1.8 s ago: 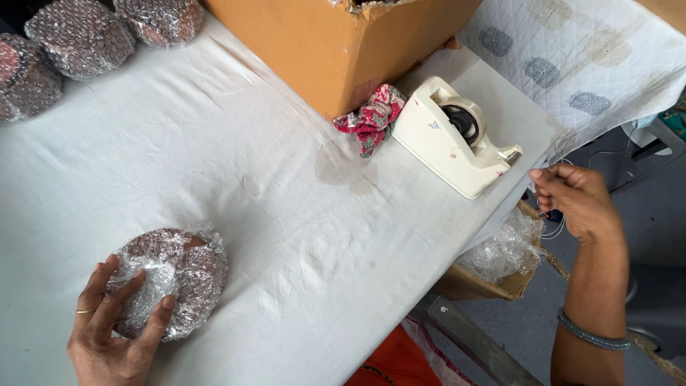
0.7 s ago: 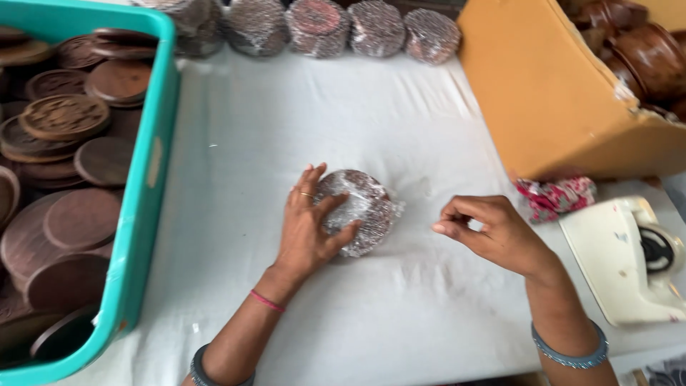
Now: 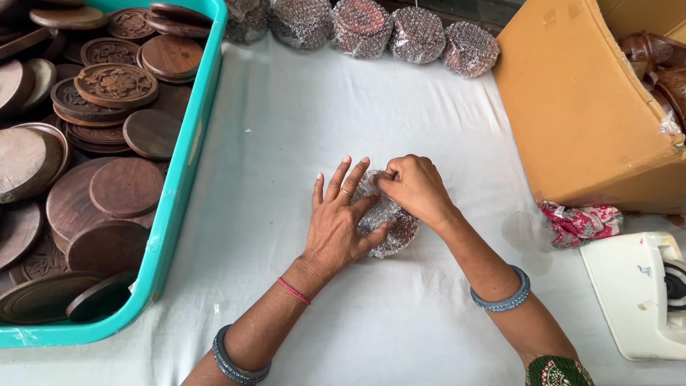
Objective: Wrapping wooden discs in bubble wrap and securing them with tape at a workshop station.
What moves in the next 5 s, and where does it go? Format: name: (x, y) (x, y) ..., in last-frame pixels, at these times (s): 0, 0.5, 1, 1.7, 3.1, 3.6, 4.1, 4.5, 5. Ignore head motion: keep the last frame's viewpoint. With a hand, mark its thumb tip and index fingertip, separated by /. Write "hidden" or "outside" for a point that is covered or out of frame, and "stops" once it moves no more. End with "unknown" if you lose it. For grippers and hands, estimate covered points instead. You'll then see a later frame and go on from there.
bubble-wrapped wooden disc: (383, 213) (384, 212) (385, 211) (379, 212) (362, 204) (362, 203) (363, 202) (349, 202) (351, 205)
strip of clear tape: (375, 178) (404, 180) hidden hidden hidden hidden hidden hidden hidden
left hand: (386, 226)/(377, 199) (385, 225)/(373, 196) (387, 225)/(376, 197) (369, 218)/(371, 184) (394, 228)/(373, 206) (393, 228)/(374, 203) (393, 229)/(376, 205) (372, 233)/(353, 205) (372, 234)/(354, 209)
right hand: (375, 178)/(388, 188) (395, 183)/(392, 184) (393, 192)/(416, 179) (431, 211)/(407, 209) (422, 209)/(422, 209) (404, 222)/(405, 218) (427, 229)/(421, 213) outside outside

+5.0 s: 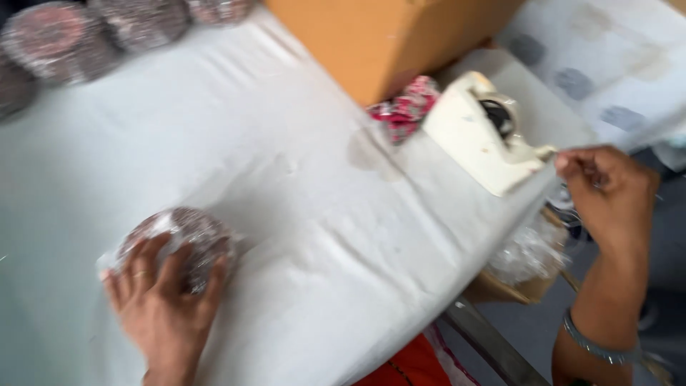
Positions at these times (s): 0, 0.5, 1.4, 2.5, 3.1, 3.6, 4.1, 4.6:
right hand: (556, 162)/(563, 160) (536, 142)/(535, 141) (575, 166)/(573, 168) (335, 233)/(340, 222) (244, 222)/(251, 226) (226, 225)/(226, 227) (212, 229)/(202, 237) (212, 230)/(196, 227)

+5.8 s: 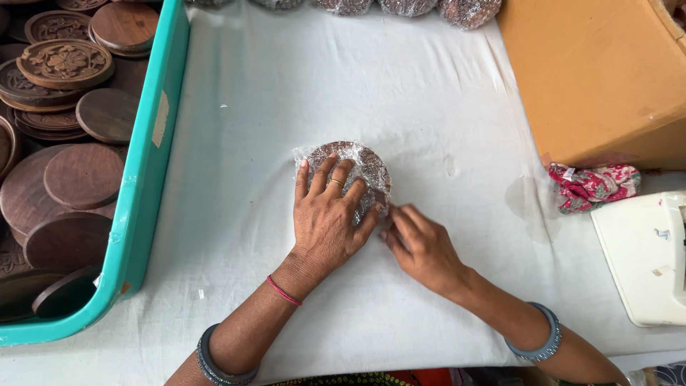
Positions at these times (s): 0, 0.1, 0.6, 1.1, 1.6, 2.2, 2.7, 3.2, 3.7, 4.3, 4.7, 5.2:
strip of clear tape: hidden hidden hidden hidden hidden hidden hidden outside hidden hidden hidden (371, 201)
left hand: (377, 206)/(360, 186) (376, 206)/(360, 188) (372, 202)/(362, 188) (375, 208)/(360, 185) (374, 211)/(361, 184) (362, 209)/(346, 192) (360, 202)/(343, 191) (359, 207)/(340, 192) (370, 204)/(357, 181) (361, 196)/(356, 185) (352, 199)/(356, 180) (352, 202)/(357, 182)
right hand: (382, 234)/(383, 217) (384, 247)/(381, 238) (380, 204)/(388, 165) (385, 193)/(390, 160) (429, 199)/(436, 173) outside outside outside outside (400, 235)/(413, 228) (382, 214)/(388, 208) (387, 212)/(370, 203)

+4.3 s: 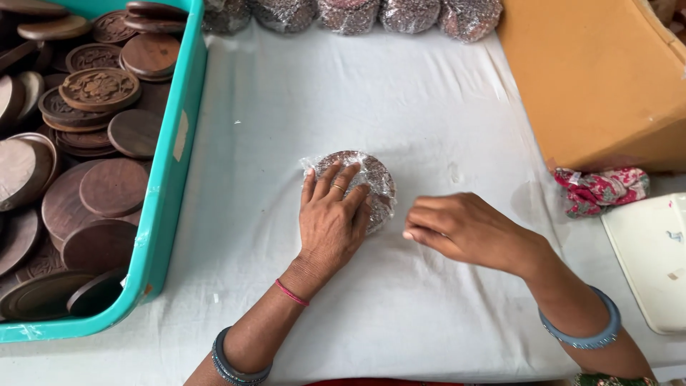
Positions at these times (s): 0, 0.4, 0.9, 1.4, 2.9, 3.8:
left hand: (369, 203)/(364, 192) (361, 206)/(365, 187) (361, 208)/(365, 189) (361, 209)/(364, 187) (385, 222)/(366, 193) (386, 222)/(365, 192)
right hand: (406, 237)/(419, 231) (389, 218)/(395, 213) (394, 216)/(378, 208) (402, 235)/(386, 217) (384, 205)/(381, 201) (385, 193)/(391, 190)

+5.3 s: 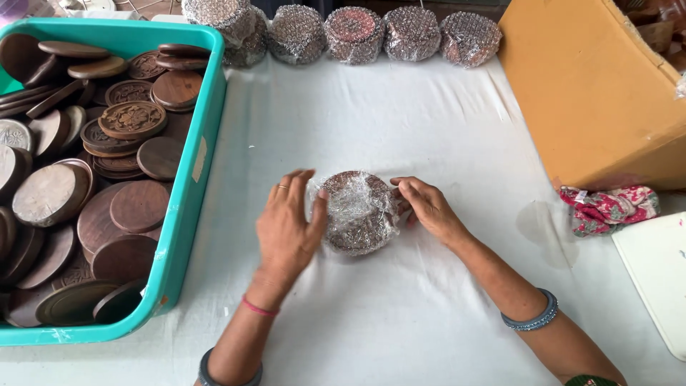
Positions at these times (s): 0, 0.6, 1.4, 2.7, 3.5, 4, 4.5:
bubble-wrapped wooden disc: (356, 212) (348, 203) (350, 206) (341, 215) (338, 214) (337, 216) (353, 213)
left hand: (322, 188)/(312, 170) (336, 196)/(316, 162) (341, 195)/(319, 157) (332, 205)/(333, 178) (328, 204)/(331, 179) (324, 204)/(327, 179) (340, 203)/(342, 175)
right hand: (404, 185)/(392, 186) (372, 227)/(380, 190) (356, 161)/(350, 145) outside outside outside (667, 290)/(661, 286)

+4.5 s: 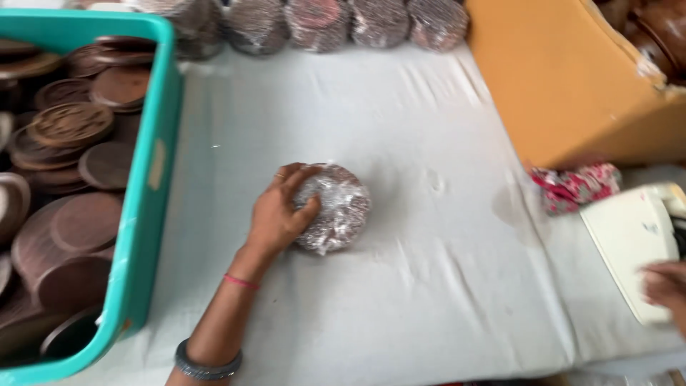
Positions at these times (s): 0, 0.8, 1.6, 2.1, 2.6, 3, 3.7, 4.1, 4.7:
bubble-wrapped wooden disc: (329, 207) (327, 206) (325, 205) (327, 203) (327, 205) (332, 203) (337, 193) (338, 194) (337, 200)
left hand: (315, 198)/(316, 169) (316, 199)/(317, 171) (316, 198)/(317, 172) (316, 197)/(312, 166) (319, 197)/(307, 158) (297, 171)/(284, 165) (313, 187)/(295, 170) (306, 191)/(301, 168) (317, 194)/(303, 173)
right hand: (622, 265)/(617, 262) (325, 160)/(332, 162) (339, 155)/(350, 146) (333, 152)/(339, 140) (330, 181)/(340, 148) (375, 171)/(373, 167) (368, 188)/(363, 157) (379, 188)/(363, 164) (368, 198)/(359, 170)

